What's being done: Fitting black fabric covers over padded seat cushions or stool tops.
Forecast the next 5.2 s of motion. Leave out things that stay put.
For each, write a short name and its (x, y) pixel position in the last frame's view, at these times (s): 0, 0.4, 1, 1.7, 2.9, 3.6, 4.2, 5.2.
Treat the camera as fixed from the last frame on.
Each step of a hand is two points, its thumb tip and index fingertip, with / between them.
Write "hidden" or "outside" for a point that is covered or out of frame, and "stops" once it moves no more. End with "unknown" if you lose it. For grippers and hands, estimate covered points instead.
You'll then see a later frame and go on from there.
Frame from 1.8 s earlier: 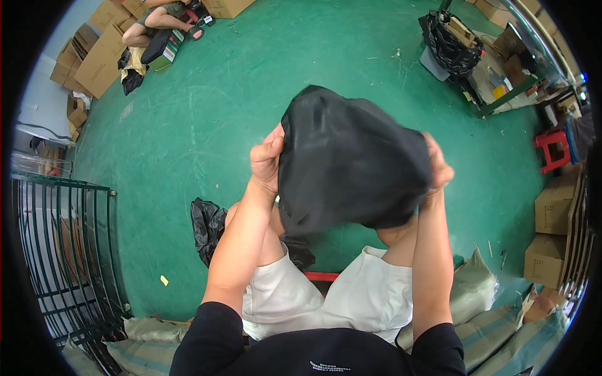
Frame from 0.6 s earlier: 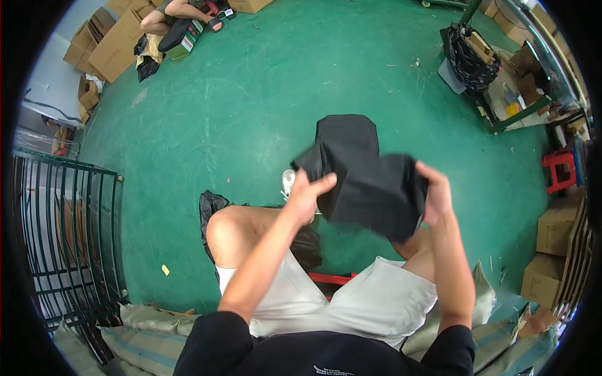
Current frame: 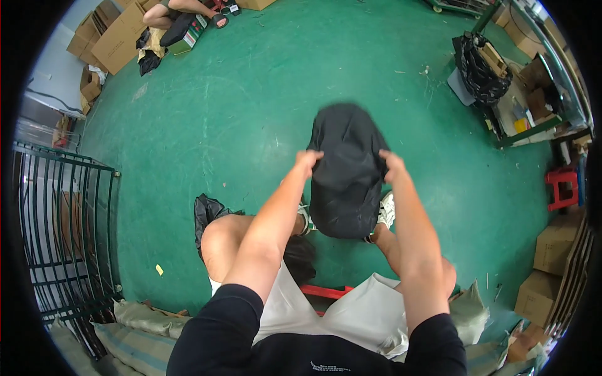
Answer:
black fabric seat cover: (348, 152) (351, 173) (348, 179) (350, 178) (349, 181) (340, 197) stops
left hand: (322, 148)/(319, 150) (325, 166)/(319, 169) (312, 195)/(311, 207) (326, 217)/(320, 225) (329, 177)/(314, 172) (214, 153)/(214, 153) (271, 265)/(270, 262) (372, 172)/(365, 178)
right hand: (377, 148)/(374, 150) (378, 178)/(380, 181) (378, 209)/(381, 217) (363, 219)/(366, 226) (383, 178)/(380, 183) (435, 197)/(433, 193) (419, 204)/(418, 204) (430, 159)/(393, 149)

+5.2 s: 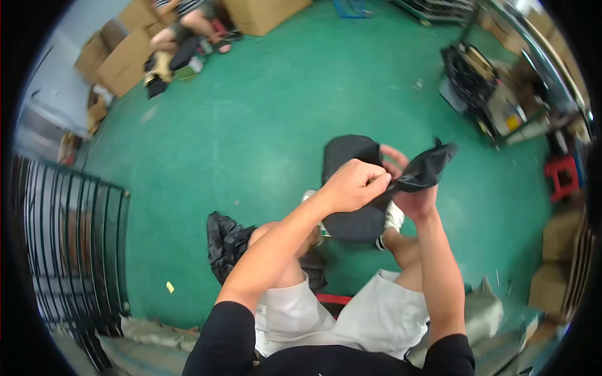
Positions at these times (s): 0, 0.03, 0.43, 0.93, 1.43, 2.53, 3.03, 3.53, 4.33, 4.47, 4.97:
black fabric seat cover with pale marks: (420, 169) (419, 168) (412, 157) (394, 147) (356, 146) (386, 164) (407, 209) (406, 194) (362, 175) (361, 183) (379, 207)
left hand: (370, 173)/(365, 179) (387, 180)/(376, 187) (391, 172)/(381, 157) (357, 148)/(353, 154) (355, 138)/(364, 139) (391, 183)/(392, 175) (386, 178)/(396, 182) (366, 160)/(378, 174) (346, 153)/(350, 154) (338, 148)/(344, 149) (355, 165)/(362, 170)
right hand: (420, 157)/(387, 152) (424, 153)/(395, 144) (428, 155)/(406, 144) (390, 167)/(384, 163) (380, 175)/(382, 153) (409, 155)/(402, 154) (441, 156)/(424, 158) (368, 195)/(363, 186) (377, 171)/(397, 163) (387, 166)/(397, 163) (414, 167)/(397, 168)

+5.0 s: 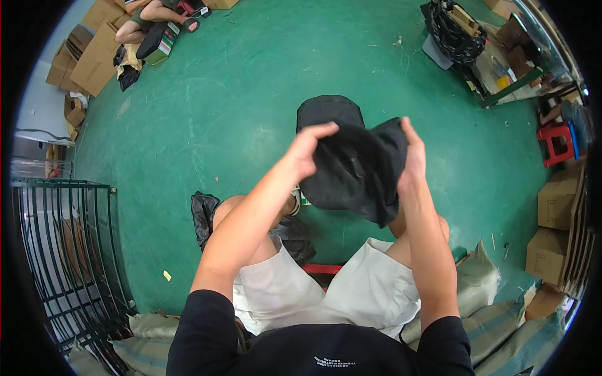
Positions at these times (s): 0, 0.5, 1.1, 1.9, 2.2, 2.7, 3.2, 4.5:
black fabric seat cover with pale marks: (362, 169) (359, 133) (336, 99) (328, 153) (329, 155) (325, 146) (333, 158) (330, 139)
left hand: (332, 125)/(341, 130) (324, 124)/(328, 120) (292, 113)/(292, 101) (289, 120)/(279, 124) (290, 119)/(290, 123) (286, 107)/(291, 109) (295, 117)/(304, 119) (287, 91)/(293, 93)
right hand: (398, 123)/(379, 125) (391, 101)/(382, 99) (374, 109)/(381, 107) (345, 122)/(350, 106) (338, 127)/(343, 117) (366, 94)/(367, 97) (368, 126)/(364, 127) (367, 96)/(360, 103)

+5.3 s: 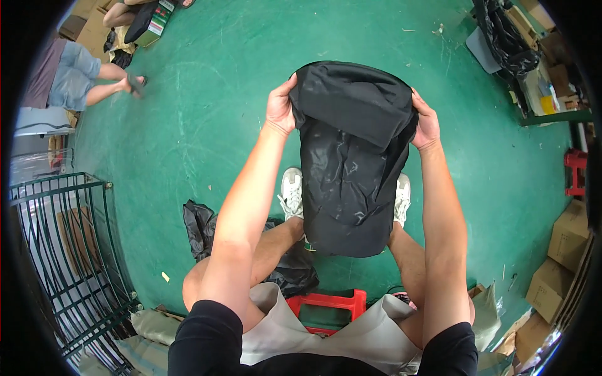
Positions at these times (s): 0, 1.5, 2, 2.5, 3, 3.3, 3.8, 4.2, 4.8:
black fabric seat cover with pale marks: (350, 150) (353, 185) (351, 181) (355, 178) (366, 186) (351, 186) stops
left hand: (290, 76)/(307, 75) (306, 168)/(310, 172) (301, 182)/(301, 182) (321, 196)/(317, 207) (334, 207)/(328, 217) (301, 208)/(300, 220) (299, 189)/(302, 198) (296, 140)/(303, 143) (298, 157)/(302, 163)
right hand: (412, 95)/(403, 88) (403, 172)/(400, 180) (391, 189)/(389, 190) (402, 188)/(401, 192) (405, 198)/(402, 199) (384, 202)/(383, 208) (393, 206)/(390, 210) (402, 165)/(396, 169) (399, 164)/(396, 169)

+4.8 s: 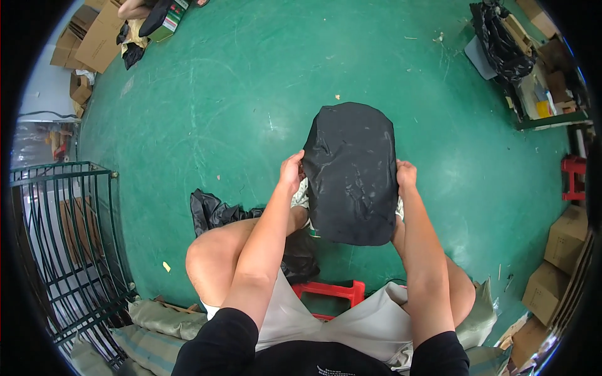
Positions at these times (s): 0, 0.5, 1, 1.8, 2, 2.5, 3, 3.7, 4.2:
left hand: (302, 150)/(305, 155) (306, 141)/(310, 150) (302, 143)/(305, 155) (314, 189)/(308, 194) (305, 189)/(303, 195) (305, 188)/(293, 185) (347, 202)/(336, 176) outside/(297, 370) unknown
right hand: (396, 160)/(394, 164) (396, 170)/(393, 177) (393, 174)/(390, 182) (392, 202)/(389, 209) (387, 207)/(385, 214) (386, 211)/(392, 213) (353, 212)/(371, 192) (374, 218)/(382, 199) (352, 204)/(354, 190)

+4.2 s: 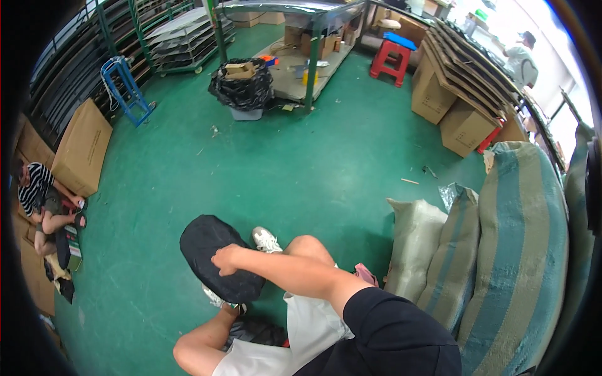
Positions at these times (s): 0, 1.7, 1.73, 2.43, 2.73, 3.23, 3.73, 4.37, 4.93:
black fabric seat cover: hidden hidden hidden hidden hidden (194, 202) (202, 226) (207, 225) (206, 214)
left hand: (105, 274)/(97, 270) (214, 357)/(215, 358) (215, 359)/(216, 359) outside outside (199, 242)/(183, 254) (236, 264)/(218, 263) (181, 237)/(183, 233) (187, 233)/(200, 231)
right hand: (225, 271)/(223, 264) (232, 277)/(227, 263) (231, 277)/(226, 263) (223, 273)/(220, 262) (217, 278)/(212, 266) (209, 202)/(192, 218) (215, 208)/(208, 203) (221, 200)/(205, 196) (222, 206)/(203, 198)

